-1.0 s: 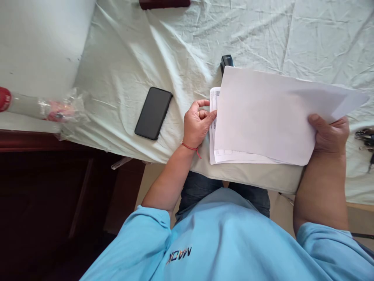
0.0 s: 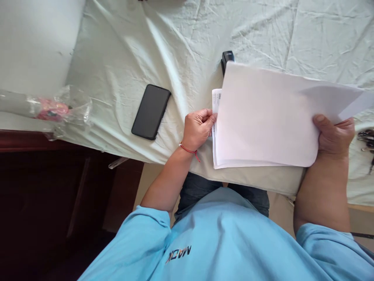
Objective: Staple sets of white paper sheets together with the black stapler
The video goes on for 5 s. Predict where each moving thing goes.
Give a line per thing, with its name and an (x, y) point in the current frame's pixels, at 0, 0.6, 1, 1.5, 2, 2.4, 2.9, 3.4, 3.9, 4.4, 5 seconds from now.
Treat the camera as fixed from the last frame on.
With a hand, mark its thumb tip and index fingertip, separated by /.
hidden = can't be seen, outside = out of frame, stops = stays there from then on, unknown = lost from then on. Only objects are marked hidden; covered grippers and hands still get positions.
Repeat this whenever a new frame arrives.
stack of white paper sheets: (276, 119) (276, 120) (277, 123) (276, 129) (274, 131) (272, 132) (271, 132) (269, 121) (275, 82) (279, 93) (276, 100)
left hand: (225, 113)/(217, 122) (225, 112)/(217, 125) (223, 111)/(216, 124) (224, 110)/(216, 122) (223, 110)/(217, 122) (215, 106)/(210, 126) (223, 111)/(214, 124) (213, 109)/(212, 106) (226, 92)/(219, 96) (224, 111)/(217, 110) (221, 111)/(218, 115)
right hand: (314, 117)/(328, 112) (315, 118)/(325, 115) (307, 125)/(329, 109) (302, 131)/(317, 118) (298, 131)/(308, 122) (297, 132)/(307, 118) (297, 130)/(304, 117) (301, 127)/(309, 120) (354, 114)/(351, 105) (306, 119)/(332, 93) (308, 115)/(316, 113)

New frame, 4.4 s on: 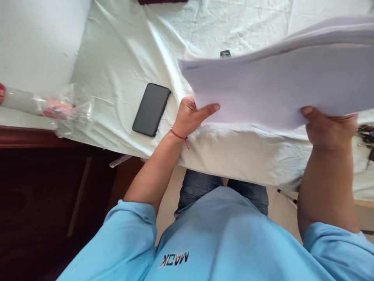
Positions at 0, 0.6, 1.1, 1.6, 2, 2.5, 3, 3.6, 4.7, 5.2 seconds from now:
stack of white paper sheets: (273, 87) (271, 95) (262, 121) (263, 119) (264, 116) (266, 119) (265, 118) (268, 117) (275, 103) (276, 87)
black stapler: (225, 54) (225, 54) (225, 54) (225, 54) (225, 54) (227, 61) (229, 63) (227, 65) (222, 61) (222, 61)
left hand: (220, 105)/(214, 106) (218, 106)/(216, 111) (221, 87)/(209, 102) (215, 94)/(213, 97) (222, 82)/(219, 85) (231, 86)/(240, 74) (221, 83)/(231, 73) (219, 86)/(234, 79) (228, 98)/(222, 100) (233, 103)/(220, 104)
right hand: (300, 112)/(326, 86) (303, 109)/(311, 107) (290, 123)/(293, 124) (299, 104)/(303, 106) (309, 101)/(307, 104) (309, 100)/(308, 104) (310, 100)/(309, 104) (311, 100)/(313, 105) (328, 96)/(328, 95) (324, 94)/(325, 95)

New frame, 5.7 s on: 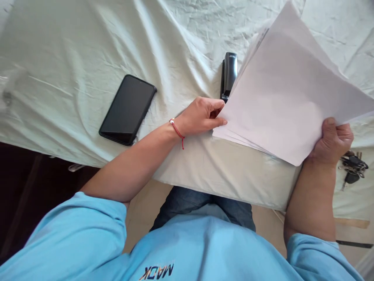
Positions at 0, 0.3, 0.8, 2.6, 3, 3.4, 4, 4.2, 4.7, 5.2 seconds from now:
stack of white paper sheets: (283, 94) (288, 90) (290, 89) (289, 83) (290, 90) (282, 102) (272, 135) (272, 134) (267, 131) (268, 141)
left hand: (229, 122)/(211, 118) (232, 113)/(208, 118) (226, 117)/(216, 121) (225, 120)/(210, 115) (224, 119)/(215, 109) (226, 116)/(209, 122) (223, 98)/(214, 96) (219, 102)/(206, 109) (211, 103)/(211, 110) (214, 99)/(210, 112)
right hand: (330, 121)/(324, 118) (329, 120)/(324, 118) (332, 119)/(327, 117) (309, 133)/(321, 126) (313, 139)/(339, 116) (315, 129)/(324, 123) (292, 133)/(293, 131) (294, 132)/(295, 128) (307, 124)/(297, 123) (300, 128)/(301, 131)

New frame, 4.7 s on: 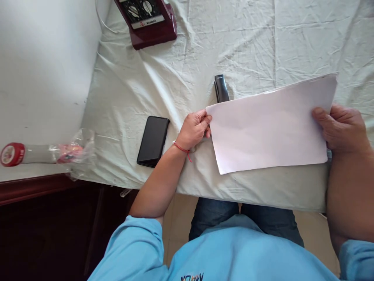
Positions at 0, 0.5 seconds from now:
stack of white paper sheets: (271, 128) (277, 137)
right hand: (312, 111)/(305, 111) (311, 115)/(314, 118)

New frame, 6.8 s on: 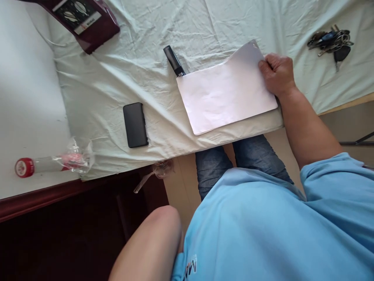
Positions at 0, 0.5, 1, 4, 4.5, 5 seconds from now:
stack of white paper sheets: (227, 92) (237, 86) hidden (264, 118) (250, 95) (244, 97)
black stapler: (174, 62) (174, 62) (176, 66) (200, 90) hidden hidden
right hand: (254, 62)/(270, 71) (263, 59)/(269, 68) unknown

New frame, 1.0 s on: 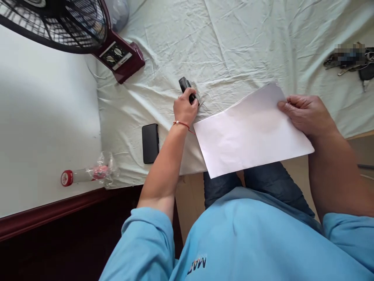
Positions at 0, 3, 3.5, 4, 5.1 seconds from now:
stack of white paper sheets: hidden (275, 140) (258, 121) (252, 121) (251, 118)
black stapler: (188, 91) (208, 113) hidden hidden hidden
left hand: (198, 102)/(199, 95) (206, 135)/(211, 121) (206, 145)/(205, 144) (209, 145)/(204, 147) (206, 146)/(201, 158)

